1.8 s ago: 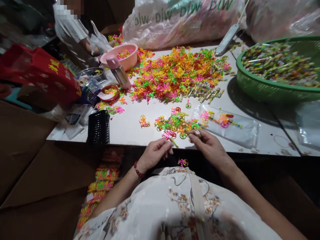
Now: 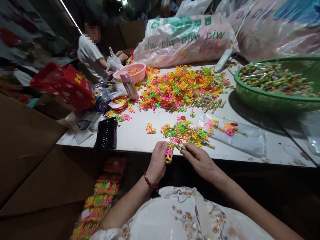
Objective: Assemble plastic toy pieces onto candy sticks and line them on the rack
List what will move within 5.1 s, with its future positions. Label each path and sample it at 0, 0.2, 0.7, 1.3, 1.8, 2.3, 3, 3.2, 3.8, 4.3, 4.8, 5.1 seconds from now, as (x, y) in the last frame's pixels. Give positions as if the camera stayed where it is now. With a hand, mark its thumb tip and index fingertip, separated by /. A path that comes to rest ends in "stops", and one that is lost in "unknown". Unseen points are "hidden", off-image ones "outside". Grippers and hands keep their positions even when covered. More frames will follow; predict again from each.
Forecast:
striped candy stick: (183, 147) (179, 149) (182, 151) (184, 152) (185, 152) (180, 154) hidden hidden hidden hidden hidden hidden
orange toy bicycle with yellow wheels: (150, 129) (150, 129) (150, 129) (150, 129) (150, 129) (150, 129) (152, 128) (153, 130) (152, 129) (162, 136) (165, 141) (164, 143)
striped candy stick: hidden hidden hidden hidden hidden hidden hidden hidden (203, 100) (178, 143) (175, 140) (173, 144)
left hand: (169, 141)/(169, 147) (169, 140)/(169, 144) (171, 142)/(172, 145) (171, 141)/(171, 145) (172, 141)/(172, 146) (172, 142)/(172, 148) (153, 126)/(150, 128) (152, 127)/(149, 128) (148, 126)/(148, 129) (161, 132)/(160, 130) (165, 129)/(163, 132) (164, 130)/(162, 134)
right hand: (181, 149)/(178, 149) (176, 152)/(175, 152) (177, 151)/(176, 153) (180, 152)/(179, 151) (180, 152)/(179, 151) (178, 157)/(177, 158) (194, 119)/(193, 119) (202, 108)/(203, 112) (205, 102)/(203, 101) (173, 133)/(170, 134) (173, 136)/(169, 137) (170, 144)/(173, 145)

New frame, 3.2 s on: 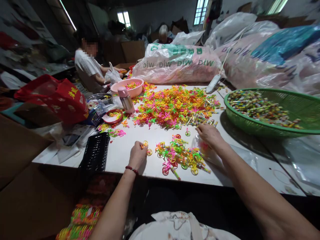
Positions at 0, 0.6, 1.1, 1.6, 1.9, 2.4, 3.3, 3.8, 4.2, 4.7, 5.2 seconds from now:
orange toy bicycle with yellow wheels: (147, 148) (147, 149) (157, 159) (160, 165) (159, 167) (162, 169) (165, 171) (165, 173) (165, 174) (165, 173) (187, 153)
striped candy stick: hidden (197, 121) (174, 169) (170, 166) (169, 170) (170, 165) (171, 168) (170, 169) (171, 173) (172, 172) (197, 157)
left hand: (147, 146)/(143, 147) (142, 146)/(142, 149) (157, 156)/(155, 152) (161, 154)/(158, 155) (159, 154)/(157, 157) (159, 155)/(160, 158) (163, 158)/(162, 160) (165, 159)/(163, 161) (164, 158)/(163, 162) (166, 159)/(164, 163) (164, 145)/(164, 148)
right hand: (196, 129)/(198, 133) (199, 124)/(197, 122) (169, 158)/(165, 157) (168, 161)/(165, 161) (166, 170)/(169, 170) (171, 163)/(173, 162) (173, 164)/(172, 166) (172, 168)/(170, 167) (169, 173)/(168, 170) (170, 176)/(167, 174) (193, 159)/(191, 156)

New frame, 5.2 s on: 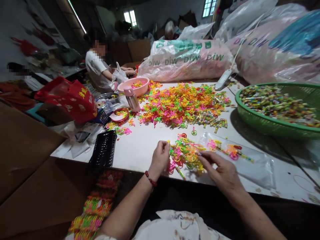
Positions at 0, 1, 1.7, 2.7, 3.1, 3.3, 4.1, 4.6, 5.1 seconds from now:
green toy bicycle with red wheels: hidden hidden (119, 132) (169, 156) (177, 166) (177, 166) (180, 166) (181, 167) (213, 146)
striped candy stick: hidden (208, 121) (189, 176) (182, 159) (185, 163) (185, 164) (186, 166) (186, 169) (224, 149)
left hand: (169, 144)/(169, 147) (149, 136)/(147, 133) (133, 130)/(131, 129) (168, 142)/(166, 147) (176, 150)/(175, 155) (177, 150)/(176, 156) (180, 153)/(177, 161) (179, 151)/(178, 159) (179, 135)/(179, 136)
right hand: (199, 159)/(196, 155) (209, 123)/(207, 124) (185, 176)/(184, 180) (181, 160)/(177, 158) (184, 162)/(183, 167) (184, 163)/(183, 169) (186, 167)/(190, 178) (185, 170)/(188, 181) (220, 146)/(217, 144)

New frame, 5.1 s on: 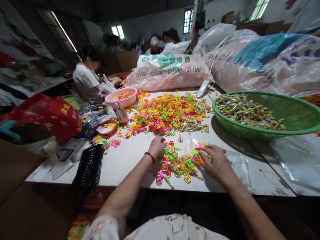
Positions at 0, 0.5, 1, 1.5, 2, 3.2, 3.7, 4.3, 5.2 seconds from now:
pink toy bicycle with red and yellow wheels: hidden hidden hidden hidden (147, 132) (147, 142) (156, 154) (163, 156) (164, 156)
green toy bicycle with yellow wheels: hidden hidden hidden hidden hidden hidden (163, 157) (167, 164) (171, 164)
striped candy stick: hidden hidden hidden (186, 127) (190, 144) (174, 148) (174, 151) (181, 156) (182, 156)
left hand: (166, 144)/(166, 145) (165, 140)/(163, 141) (165, 145)/(165, 145) (159, 124)/(160, 124) (146, 125)/(146, 128) (146, 141)/(146, 139) (156, 153)/(155, 150) (162, 161)/(164, 159) (164, 160)/(165, 156)
right hand: (200, 152)/(198, 150) (201, 151)/(198, 154) (195, 130)/(194, 132) (189, 130)/(188, 132) (186, 143)/(188, 146) (169, 150)/(168, 144) (166, 153)/(169, 158) (171, 160)/(173, 163) (172, 159)/(177, 166)

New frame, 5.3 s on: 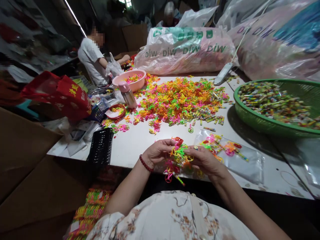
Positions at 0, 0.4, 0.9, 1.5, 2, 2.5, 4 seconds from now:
pink toy bicycle with red and yellow wheels: (176, 146) (175, 144) (175, 141) (178, 149) (181, 150) (182, 152) (161, 146)
green toy bicycle with yellow wheels: (183, 154) (183, 154) (187, 147) (189, 147) (194, 148) (195, 149) hidden
striped candy stick: (195, 147) (195, 151) (192, 157) (198, 153) (202, 153) (205, 154) (179, 135)
left hand: (177, 150)/(178, 146) (177, 146)/(176, 141) (178, 146)/(177, 141) (184, 153)/(180, 148) (186, 154)/(184, 148) (184, 156)/(181, 151) (161, 140)/(167, 143)
right hand: (185, 150)/(188, 156) (185, 152)/(192, 158) (197, 145)/(194, 153) (189, 152)/(188, 155) (191, 153)/(195, 162) (193, 155)/(198, 162) (171, 134)/(171, 131)

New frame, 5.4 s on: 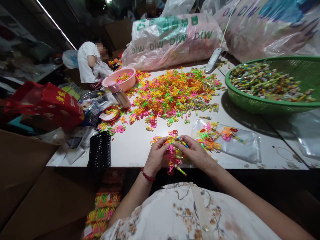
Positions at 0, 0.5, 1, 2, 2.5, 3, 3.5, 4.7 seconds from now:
pink toy bicycle with red and yellow wheels: (170, 148) (169, 151) (172, 152) (191, 137) hidden hidden hidden hidden
striped candy stick: (182, 143) (180, 142) (180, 149) (201, 141) hidden hidden hidden hidden
heap of toy bicycles on candy sticks: (180, 152) (180, 152) (180, 152) (180, 152) (190, 146) (189, 142) stops
pink toy bicycle: hidden hidden hidden hidden hidden hidden (141, 128) (154, 145)
striped candy stick: hidden hidden hidden hidden hidden hidden (182, 116) (160, 147)
left hand: (172, 144)/(171, 138) (170, 139)/(168, 142) (171, 141)/(169, 140) (172, 151)/(167, 139) (191, 163)/(188, 143) (161, 132)/(163, 127) (145, 132)/(144, 132) (150, 142)/(155, 148)
right hand: (176, 143)/(176, 144) (180, 142)/(179, 147) (177, 148)/(179, 156) (199, 143)/(197, 144) (198, 121)/(197, 118) (185, 111)/(190, 112) (182, 116)/(182, 116) (159, 152)/(152, 148)

